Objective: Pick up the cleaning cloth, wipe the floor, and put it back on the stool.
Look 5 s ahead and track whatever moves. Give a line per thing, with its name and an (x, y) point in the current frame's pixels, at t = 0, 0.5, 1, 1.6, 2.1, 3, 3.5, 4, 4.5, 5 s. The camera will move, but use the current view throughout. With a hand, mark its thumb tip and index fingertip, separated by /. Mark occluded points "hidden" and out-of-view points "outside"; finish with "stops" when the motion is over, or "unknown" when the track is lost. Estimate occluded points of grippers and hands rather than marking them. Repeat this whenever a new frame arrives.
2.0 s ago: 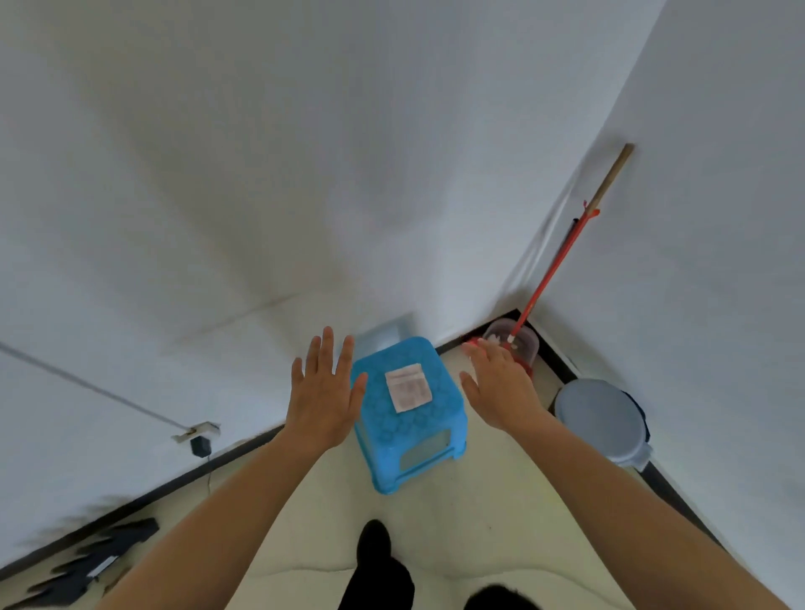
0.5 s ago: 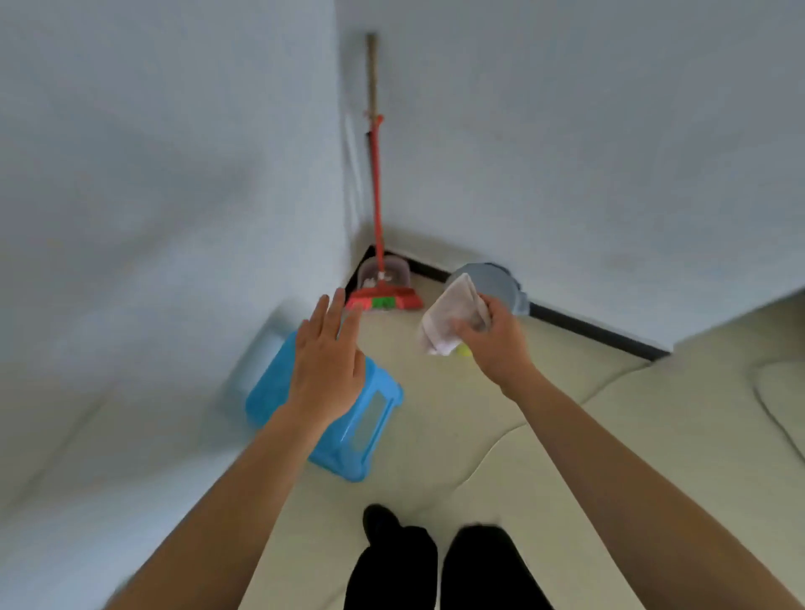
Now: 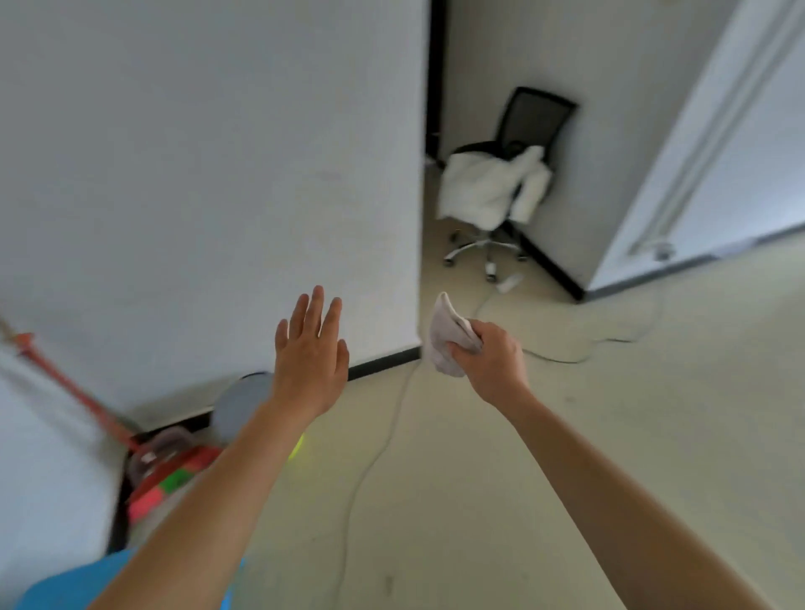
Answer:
folded white cleaning cloth: (448, 335) outside outside outside outside outside outside outside outside outside
left hand: (341, 340)/(333, 299) (778, 277)/(769, 234) outside outside outside outside outside outside outside outside
right hand: (453, 344)/(455, 348) outside outside outside outside outside outside outside outside outside

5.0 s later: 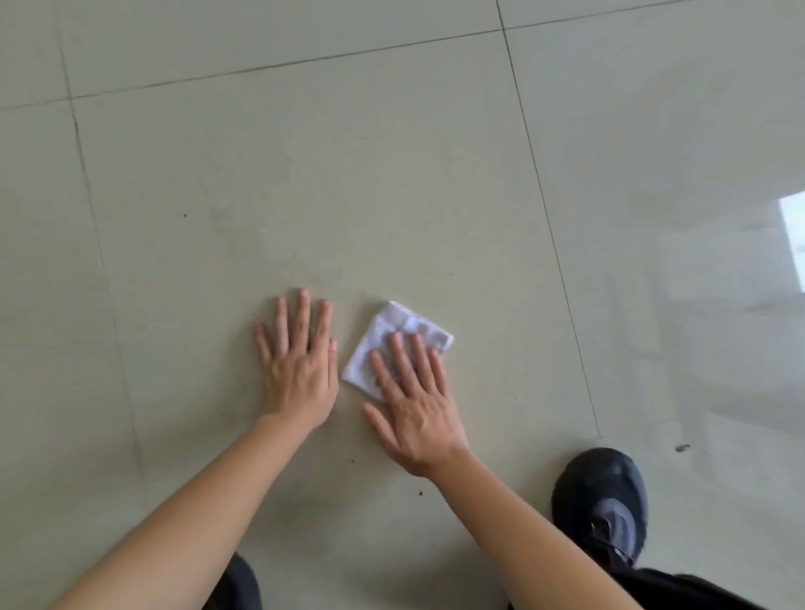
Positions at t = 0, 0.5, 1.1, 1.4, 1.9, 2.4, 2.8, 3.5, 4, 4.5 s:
folded white cleaning cloth: (396, 348) (493, 223) (497, 158) (408, 95) (328, 119) (379, 75) (329, 76) (282, 183) (219, 249) (187, 156)
left hand: (334, 346)/(325, 311) (314, 310)/(304, 277) (288, 243)/(272, 209) (287, 243)/(273, 212) (287, 241)/(274, 215) (185, 233)/(159, 205) (187, 236)/(165, 207) (172, 244)/(167, 204) (139, 330)/(141, 304) (102, 323)/(120, 299)
right hand: (372, 401)/(378, 353) (460, 258)/(468, 229) (471, 185)/(478, 147) (410, 133)/(402, 111) (323, 155)/(304, 122) (356, 106)/(361, 67) (317, 125)/(322, 108) (277, 227)/(257, 183) (227, 288)/(190, 254) (195, 203)/(159, 160)

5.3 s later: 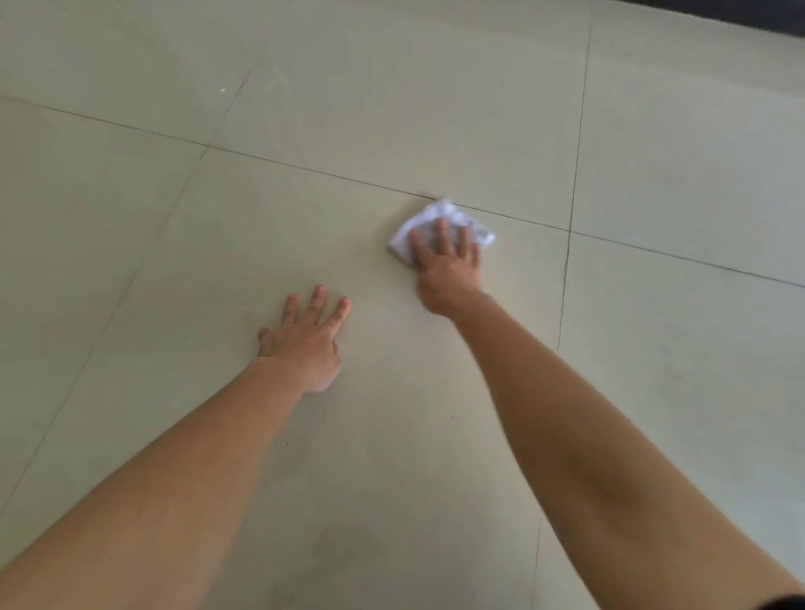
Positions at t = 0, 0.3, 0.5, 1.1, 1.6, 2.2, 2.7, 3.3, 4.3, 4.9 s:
folded white cleaning cloth: (440, 236) (561, 250) (649, 312) (382, 267) (213, 177) (292, 279) (250, 234) (223, 350) (109, 396) (429, 386)
left hand: (332, 336)/(343, 295) (332, 335)/(344, 294) (332, 337)/(345, 296) (181, 304)/(175, 277) (180, 316)/(179, 285) (179, 316)/(179, 286) (122, 421)/(112, 380) (123, 420)/(113, 378) outside (220, 401)/(236, 392)
right hand: (429, 272)/(418, 230) (548, 289)/(531, 268) (612, 318)/(626, 293) (367, 297)/(361, 265) (207, 209)/(194, 178) (282, 319)/(276, 284) (232, 262)/(232, 232) (216, 391)/(207, 363) (94, 440)/(80, 401) (406, 426)/(403, 388)

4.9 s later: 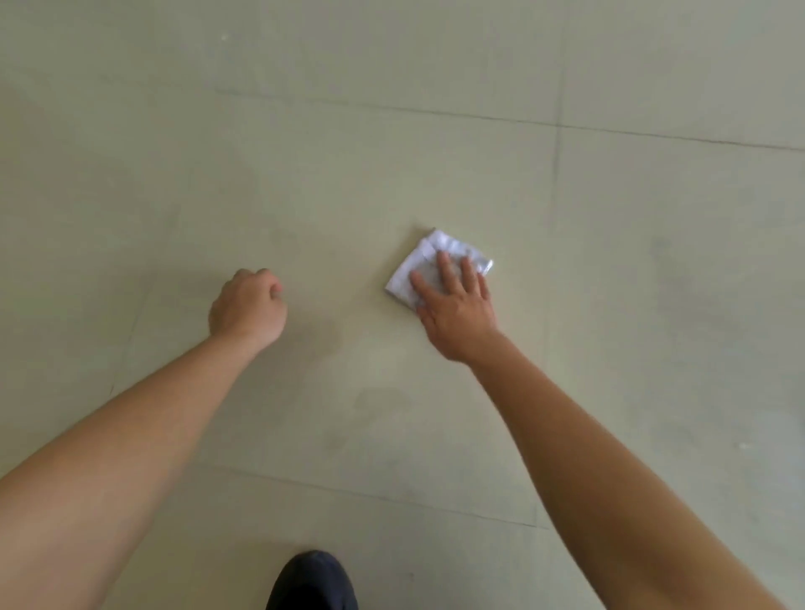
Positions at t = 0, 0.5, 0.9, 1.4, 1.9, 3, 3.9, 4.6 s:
folded white cleaning cloth: (438, 270) (485, 403) (538, 423) outside outside outside (728, 358) hidden
left hand: (264, 292)/(275, 289) (415, 288)/(434, 278) (472, 347)/(494, 318) (559, 371)/(577, 351) (620, 331)/(634, 310) (713, 347)/(704, 302) (510, 352)/(507, 323) unknown
right hand: (421, 304)/(415, 277) (495, 440)/(477, 416) (515, 467)/(511, 424) (798, 514)/outside outside outside (764, 388)/(723, 364) unknown

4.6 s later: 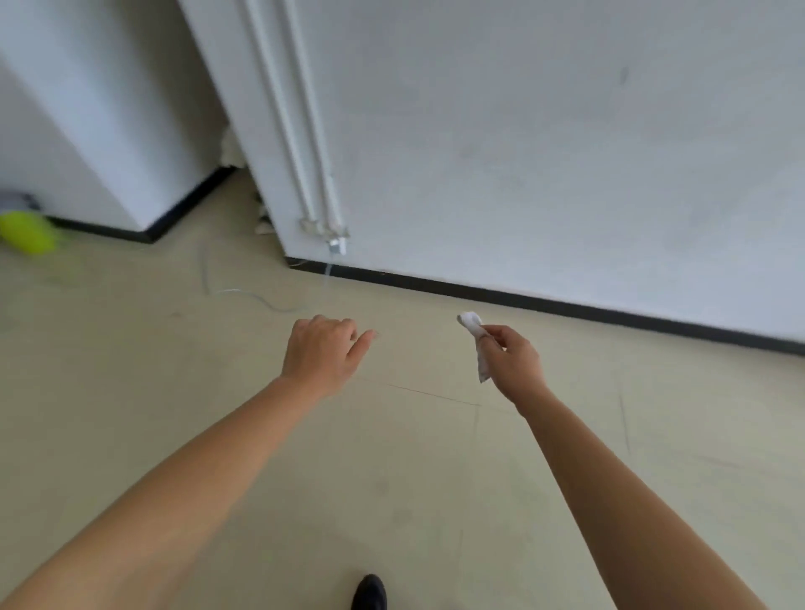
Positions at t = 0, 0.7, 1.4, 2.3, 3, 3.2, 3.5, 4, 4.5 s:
folded white cleaning cloth: (478, 340) outside outside outside outside outside outside outside outside
left hand: (364, 332)/(346, 348) outside outside outside outside outside outside outside outside
right hand: (480, 329)/(474, 335) outside outside outside outside outside outside outside outside

